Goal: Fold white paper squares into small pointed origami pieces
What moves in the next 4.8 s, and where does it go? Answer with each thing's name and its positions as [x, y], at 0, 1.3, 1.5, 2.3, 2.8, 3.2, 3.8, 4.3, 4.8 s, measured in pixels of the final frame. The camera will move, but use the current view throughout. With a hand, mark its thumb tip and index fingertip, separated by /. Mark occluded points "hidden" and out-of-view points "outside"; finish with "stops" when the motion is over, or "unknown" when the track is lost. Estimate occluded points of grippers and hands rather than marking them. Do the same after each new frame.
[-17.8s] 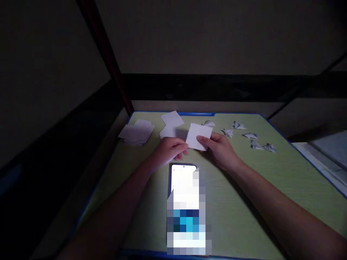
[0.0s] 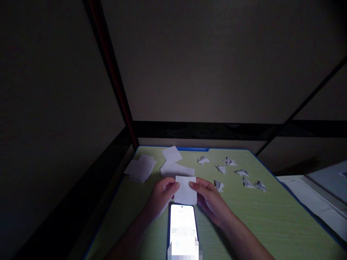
white paper square: [185, 190] [187, 188] [187, 188] [187, 191] [180, 186] [182, 186] [182, 185] stops
left hand: [181, 183]/[177, 190] [184, 184]/[180, 191] [178, 177]/[181, 187] [178, 196]/[182, 192] [177, 182]/[175, 177] [181, 185]/[175, 174] [178, 180]/[171, 177] [174, 178]/[170, 179] [177, 182]/[170, 180]
right hand: [191, 183]/[186, 182] [192, 180]/[189, 183] [192, 181]/[190, 185] [181, 193]/[186, 176] [186, 188]/[191, 187] [190, 182]/[194, 187] [188, 185]/[193, 185] [187, 187]/[191, 187] [190, 183]/[191, 186]

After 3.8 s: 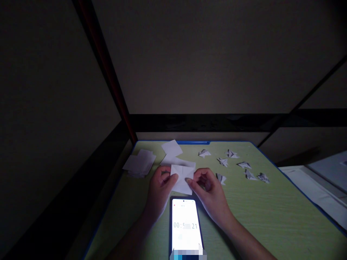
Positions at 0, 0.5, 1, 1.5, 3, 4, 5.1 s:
left hand: [178, 174]/[171, 172] [174, 173]/[170, 173] [177, 177]/[170, 175] [178, 179]/[178, 172] [176, 174]/[178, 179] [182, 177]/[181, 182] [184, 182]/[182, 181]
right hand: [188, 179]/[194, 179] [188, 181]/[192, 182] [191, 177]/[192, 180] [190, 179]/[190, 181] [190, 179]/[187, 180] [188, 185]/[190, 185] [187, 187]/[185, 183]

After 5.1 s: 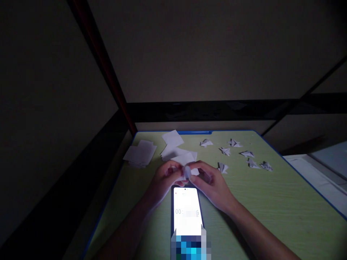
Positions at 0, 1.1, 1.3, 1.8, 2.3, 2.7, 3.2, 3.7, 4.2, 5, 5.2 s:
left hand: [185, 171]/[183, 170] [187, 175]/[184, 167] [187, 176]/[186, 169] [185, 174]/[184, 173] [186, 172]/[185, 173] [186, 172]/[179, 159] [190, 174]/[187, 167] [188, 172]/[186, 168] [184, 170]/[184, 170] [184, 170]/[186, 167] [183, 170]/[184, 165]
right hand: [188, 176]/[186, 172] [189, 172]/[187, 178] [190, 170]/[187, 178] [188, 170]/[189, 177] [187, 173]/[188, 175] [187, 173]/[193, 158] [190, 173]/[192, 172] [191, 170]/[186, 171] [192, 167]/[191, 183] [194, 169]/[188, 170] [184, 183]/[191, 160]

